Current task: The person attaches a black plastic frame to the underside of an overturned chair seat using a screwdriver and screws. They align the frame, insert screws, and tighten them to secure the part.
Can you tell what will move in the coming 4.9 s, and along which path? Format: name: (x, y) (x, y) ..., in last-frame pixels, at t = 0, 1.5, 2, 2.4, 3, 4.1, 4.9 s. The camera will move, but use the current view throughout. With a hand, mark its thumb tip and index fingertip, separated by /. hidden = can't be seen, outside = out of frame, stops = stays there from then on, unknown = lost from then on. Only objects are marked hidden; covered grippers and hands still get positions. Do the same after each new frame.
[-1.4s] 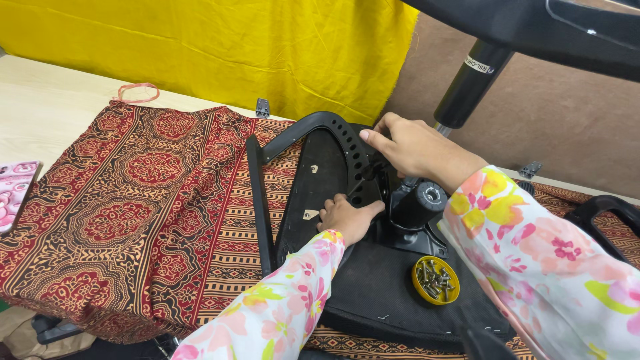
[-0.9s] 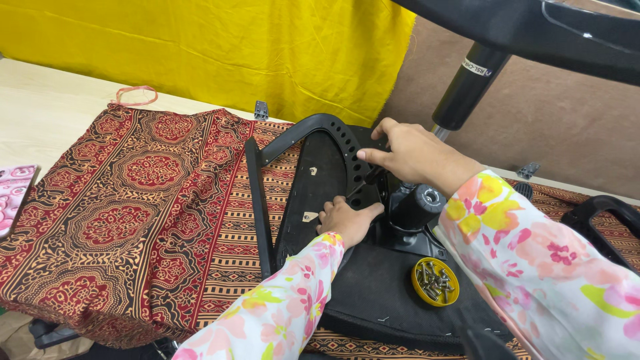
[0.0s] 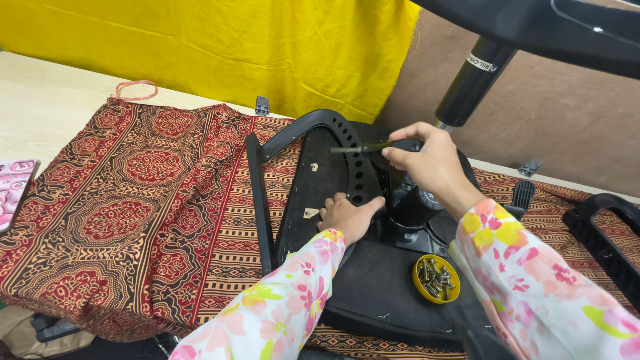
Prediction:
black-handled screwdriver: (380, 147) (376, 178) (384, 147) (375, 144) (371, 144) (367, 150) (366, 155)
left hand: (384, 201)/(341, 196) (339, 199)/(336, 202) (331, 215)/(320, 188) (328, 207)/(312, 180) stops
right hand: (385, 153)/(393, 141) (380, 193)/(379, 176) (381, 143)/(397, 125) (370, 131)/(385, 114) (365, 136)/(377, 118) (357, 132)/(366, 115) (352, 135)/(362, 122)

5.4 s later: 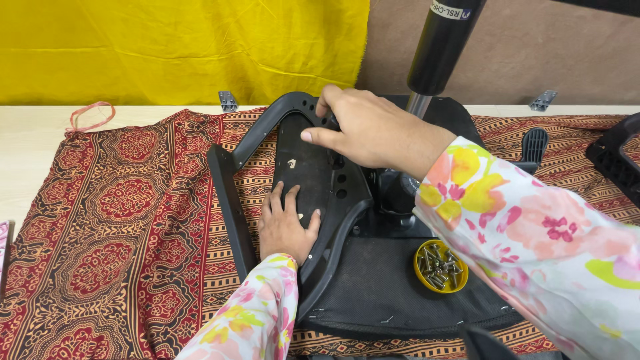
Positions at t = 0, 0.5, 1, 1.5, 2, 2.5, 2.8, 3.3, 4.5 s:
right hand: (311, 135)/(327, 115) (318, 142)/(329, 121) (326, 138)/(339, 116) (320, 137)/(333, 116) (325, 140)/(333, 117) (324, 139)/(333, 120) (330, 157)/(319, 131) (322, 152)/(321, 127) (340, 158)/(325, 144)

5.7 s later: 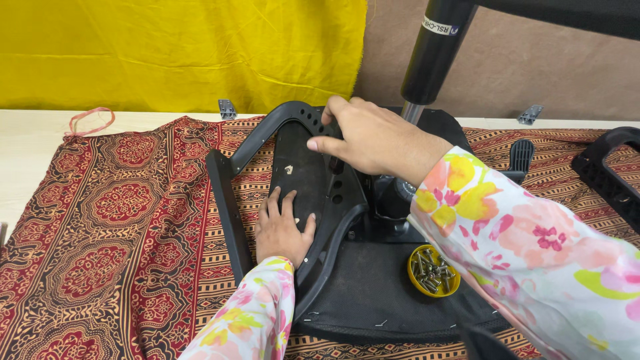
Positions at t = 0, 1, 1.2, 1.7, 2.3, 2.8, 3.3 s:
right hand: (318, 141)/(331, 120) (329, 154)/(316, 129) (326, 147)/(341, 132) (327, 144)/(340, 139) (323, 140)/(330, 121) (335, 137)/(350, 128) (336, 142)/(352, 122)

